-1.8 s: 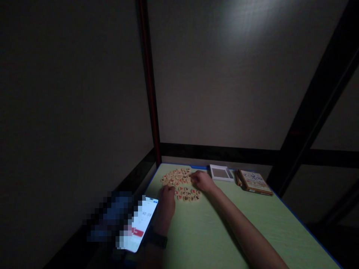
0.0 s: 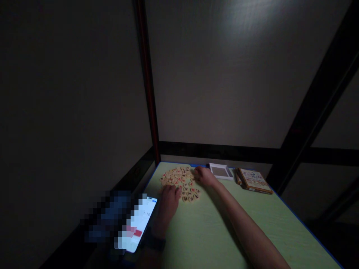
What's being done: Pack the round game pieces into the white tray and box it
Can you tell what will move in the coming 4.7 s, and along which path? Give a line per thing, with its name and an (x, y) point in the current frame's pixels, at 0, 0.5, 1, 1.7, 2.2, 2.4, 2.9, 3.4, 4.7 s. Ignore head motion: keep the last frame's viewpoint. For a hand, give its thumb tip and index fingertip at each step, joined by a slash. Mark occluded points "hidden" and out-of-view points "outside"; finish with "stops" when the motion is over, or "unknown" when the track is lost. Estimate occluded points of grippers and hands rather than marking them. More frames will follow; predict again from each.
left hand: (178, 189)/(177, 191) (186, 203)/(178, 189) (182, 194)/(177, 186) (164, 196)/(169, 192) (165, 194)/(169, 192) (165, 194)/(169, 191) (166, 192)/(170, 188) (167, 191)/(171, 187) (181, 200)/(177, 193)

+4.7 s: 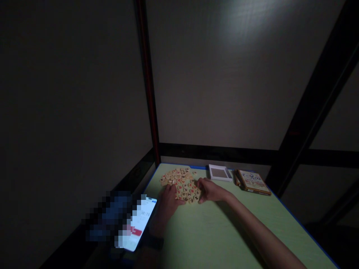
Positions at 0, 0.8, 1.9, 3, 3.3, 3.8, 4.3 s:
left hand: (180, 201)/(176, 194) (159, 184)/(163, 183) (164, 193)/(167, 192) (168, 188)/(173, 188) (162, 186)/(167, 186) stops
right hand: (201, 204)/(199, 189) (182, 181)/(177, 180) (170, 186)/(166, 187) (178, 189)/(170, 190) (171, 192)/(167, 197) (189, 176)/(185, 176) (189, 176)/(185, 178)

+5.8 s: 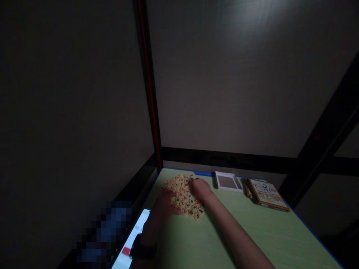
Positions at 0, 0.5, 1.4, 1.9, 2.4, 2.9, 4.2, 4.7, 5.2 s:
left hand: (177, 213)/(176, 198) (177, 214)/(176, 207) (177, 213)/(176, 208) (178, 213)/(175, 207) (161, 194)/(166, 189) (159, 198)/(165, 189) (164, 196)/(164, 196) (163, 196)/(165, 196) unknown
right hand: (193, 186)/(192, 186) (195, 189)/(190, 187) (183, 190)/(180, 190) (189, 183)/(185, 181) (196, 187)/(193, 189) (179, 189)/(172, 187) (169, 196)/(165, 201) (183, 187)/(178, 187) (177, 189)/(169, 185)

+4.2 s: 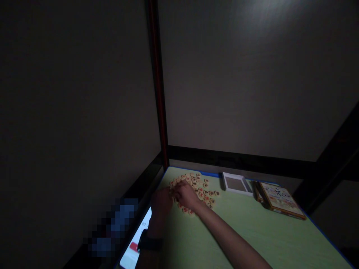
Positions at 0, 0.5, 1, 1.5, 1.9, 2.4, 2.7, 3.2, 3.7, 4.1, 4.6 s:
right hand: (175, 195)/(171, 200) (189, 187)/(184, 187) (183, 188)/(175, 184) (187, 186)/(182, 188) (189, 189)/(184, 189) (190, 190)/(185, 192) (193, 187)/(190, 192) (191, 186)/(189, 186) (194, 188)/(187, 189) (194, 190)/(187, 191) (194, 184)/(188, 185)

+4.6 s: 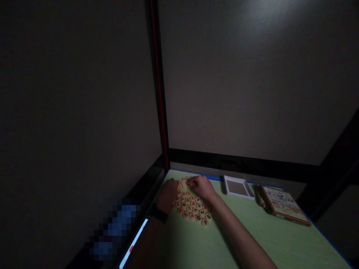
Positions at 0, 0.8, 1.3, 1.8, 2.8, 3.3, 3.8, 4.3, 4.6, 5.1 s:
right hand: (195, 186)/(190, 188) (195, 190)/(189, 192) (196, 190)/(191, 192) (196, 188)/(190, 188) (200, 191)/(195, 192) (188, 189)/(183, 188) (185, 192)/(182, 189) (187, 188)/(183, 189) (190, 189)/(185, 191) (195, 187)/(190, 189)

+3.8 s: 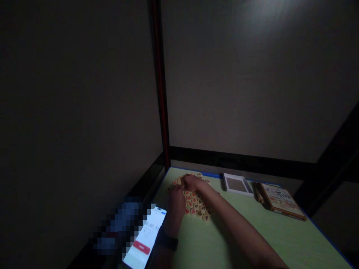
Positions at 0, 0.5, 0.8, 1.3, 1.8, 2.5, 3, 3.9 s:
right hand: (186, 190)/(183, 187) (187, 186)/(183, 187) (190, 186)/(186, 189) (195, 185)/(190, 187) (199, 182)/(197, 181) (199, 185)/(195, 184) (201, 183)/(197, 187) (214, 183)/(210, 186)

